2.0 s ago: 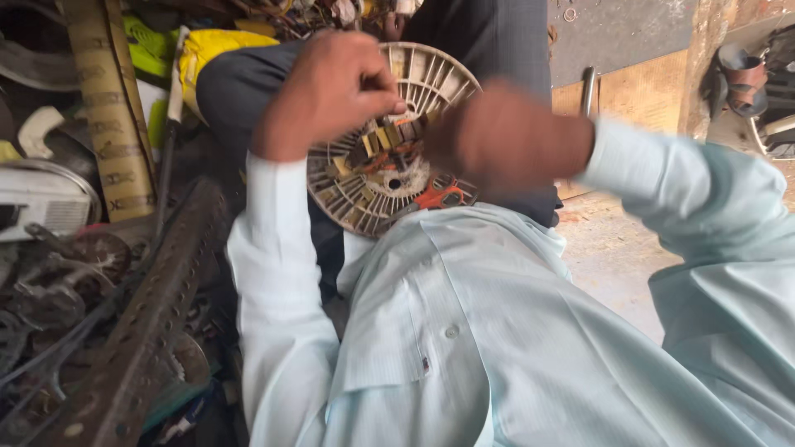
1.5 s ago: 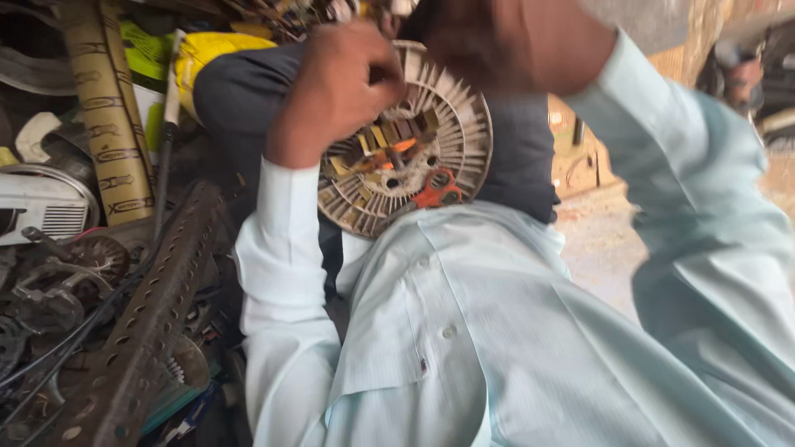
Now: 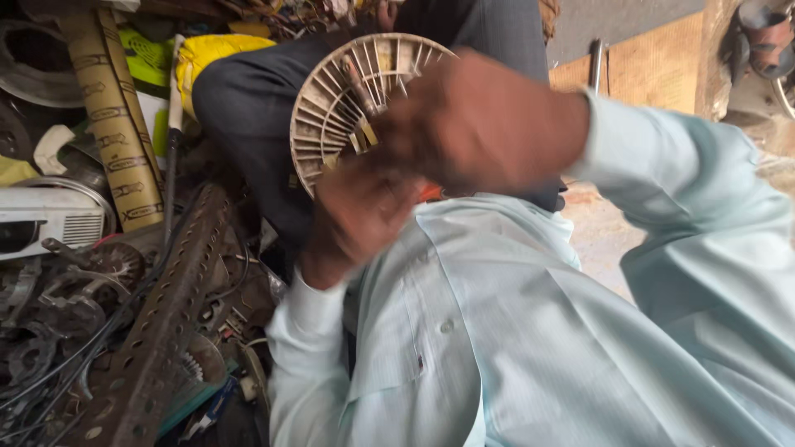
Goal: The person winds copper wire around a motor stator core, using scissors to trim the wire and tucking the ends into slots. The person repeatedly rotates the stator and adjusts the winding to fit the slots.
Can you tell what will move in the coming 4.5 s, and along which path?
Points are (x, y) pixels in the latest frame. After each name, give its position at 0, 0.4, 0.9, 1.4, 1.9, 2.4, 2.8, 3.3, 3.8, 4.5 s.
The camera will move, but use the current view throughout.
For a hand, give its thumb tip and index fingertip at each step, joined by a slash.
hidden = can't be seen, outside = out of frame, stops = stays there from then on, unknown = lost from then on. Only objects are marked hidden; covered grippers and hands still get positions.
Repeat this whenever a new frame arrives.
left hand: (384, 150)/(376, 149) (388, 90)/(370, 77) (376, 94)/(355, 90) (365, 133)/(348, 136) (401, 166)/(386, 164) (383, 142)/(370, 139) (384, 97)/(367, 85) (376, 108)/(351, 101) (373, 126)/(356, 124) (375, 105)/(356, 100)
right hand: (417, 159)/(392, 157) (443, 122)/(434, 114) (421, 62)/(410, 53) (382, 73)/(375, 64) (410, 108)/(389, 104) (422, 172)/(419, 166) (444, 121)/(433, 117) (409, 51)/(401, 40) (389, 61)/(380, 52) (407, 62)/(398, 54)

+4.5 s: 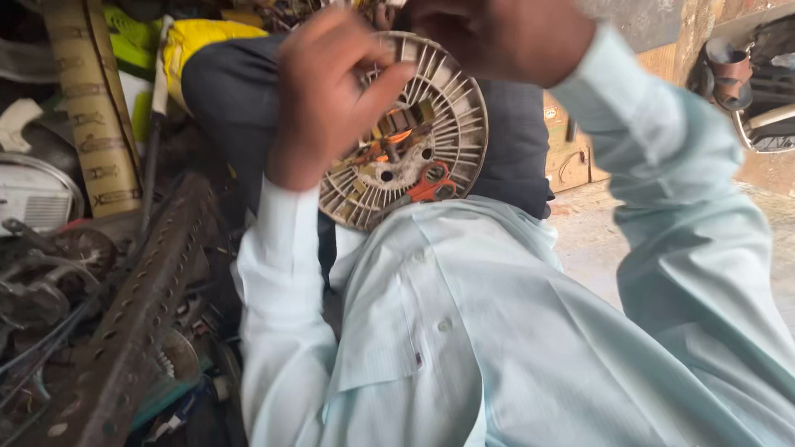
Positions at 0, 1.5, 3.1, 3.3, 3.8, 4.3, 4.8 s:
left hand: (392, 96)/(374, 90) (394, 139)/(379, 143) (410, 82)/(387, 72) (386, 129)/(381, 115) (408, 95)/(394, 81) (412, 83)/(386, 74) (365, 114)/(354, 113)
right hand: (425, 58)/(417, 49) (440, 175)/(435, 170) (430, 64)/(419, 51) (447, 208)/(432, 199) (453, 136)/(435, 124) (429, 36)/(425, 25) (394, 67)/(388, 56)

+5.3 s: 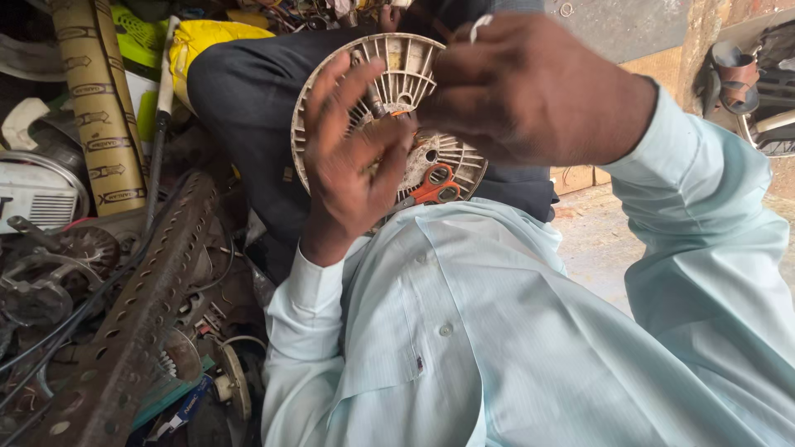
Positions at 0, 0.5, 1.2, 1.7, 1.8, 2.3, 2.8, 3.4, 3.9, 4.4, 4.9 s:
left hand: (408, 131)/(407, 127) (418, 155)/(417, 155) (396, 148)/(391, 134) (400, 75)/(382, 62) (365, 76)/(356, 72) (411, 153)/(402, 156) (409, 89)/(391, 72) (411, 80)/(391, 68) (355, 93)/(336, 101) (395, 131)/(386, 150) (386, 155)/(380, 157)
right hand: (444, 133)/(426, 118) (434, 122)/(430, 109) (442, 191)/(435, 185) (476, 131)/(444, 120) (462, 152)/(443, 132) (412, 55)/(409, 49) (458, 106)/(444, 94) (437, 59)/(428, 41) (396, 36)/(383, 22) (395, 73)/(384, 67) (451, 176)/(418, 173)

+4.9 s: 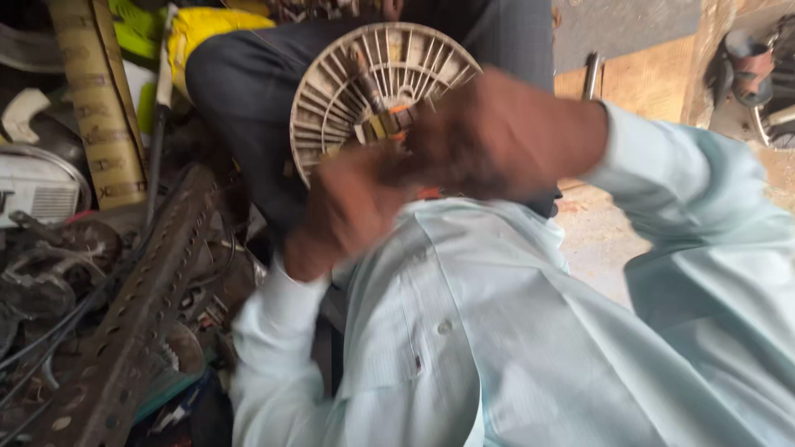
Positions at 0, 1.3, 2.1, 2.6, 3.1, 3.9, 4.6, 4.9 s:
motor stator with shaft and copper coils: (389, 125) (369, 140) (432, 95) (426, 70) (398, 76) (459, 93) (439, 116) (433, 139)
left hand: (386, 157)/(380, 159) (360, 143)/(329, 107) (378, 151)/(350, 90) (374, 118)/(343, 71) (344, 120)/(325, 81) (430, 175)/(378, 118) (414, 172)/(370, 121) (430, 203)/(440, 189)
right hand: (452, 178)/(418, 175) (395, 97)/(368, 93) (473, 38)/(410, 48) (465, 45)/(430, 44) (438, 45)/(409, 61) (452, 51)/(401, 78) (482, 126)/(420, 104) (486, 61)/(380, 101)

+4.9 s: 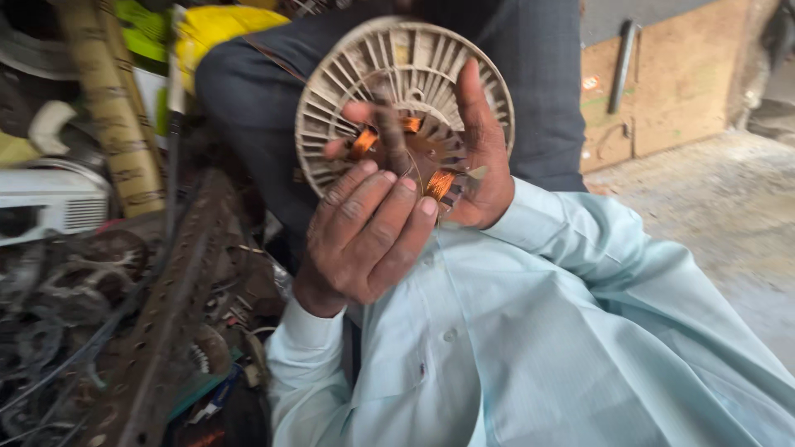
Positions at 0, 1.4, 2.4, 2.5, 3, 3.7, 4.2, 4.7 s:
motor stator with shaft and copper coils: (407, 161) (431, 135) (423, 138) (416, 137) (430, 140) (434, 154) (421, 143) (424, 133)
left hand: (421, 215)/(427, 204) (384, 207)/(375, 193) (456, 184)/(452, 176) (454, 180)/(453, 173) (394, 203)/(386, 184) (388, 180)/(394, 165) (391, 173)/(393, 164) (405, 181)/(398, 159)
right hand: (478, 63)/(366, 109) (501, 73)/(399, 58) (516, 85)/(410, 80) (508, 78)/(402, 84) (483, 51)/(391, 79) (485, 66)/(394, 97) (486, 65)/(395, 82) (483, 59)/(402, 74)

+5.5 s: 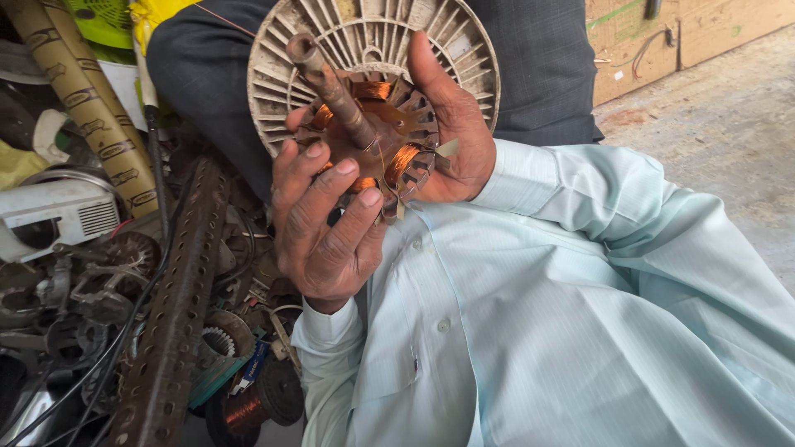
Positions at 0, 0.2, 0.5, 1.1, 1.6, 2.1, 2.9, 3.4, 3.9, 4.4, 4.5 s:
motor stator with shaft and copper coils: (369, 139) (371, 134) (369, 164) (378, 128) (388, 170) (386, 167) (369, 139) (353, 144) hidden hidden hidden
left hand: (391, 198)/(377, 197) (388, 201)/(370, 186) (346, 198)/(317, 165) (363, 160)/(332, 126) (386, 211)/(364, 185) (400, 210)/(381, 194) (367, 168)/(338, 132) (390, 199)/(391, 195) (467, 121)/(472, 112) (456, 202)/(454, 184) (518, 133)/(516, 117)
right hand: (418, 41)/(349, 103) (431, 40)/(349, 91) (435, 102)/(364, 121) (372, 94)/(346, 111) (387, 145)/(356, 156) (407, 168)/(377, 180) (409, 112)/(388, 106) (447, 156)/(434, 131) (439, 144)/(436, 106) (437, 110)/(438, 67) (425, 115)/(426, 70)

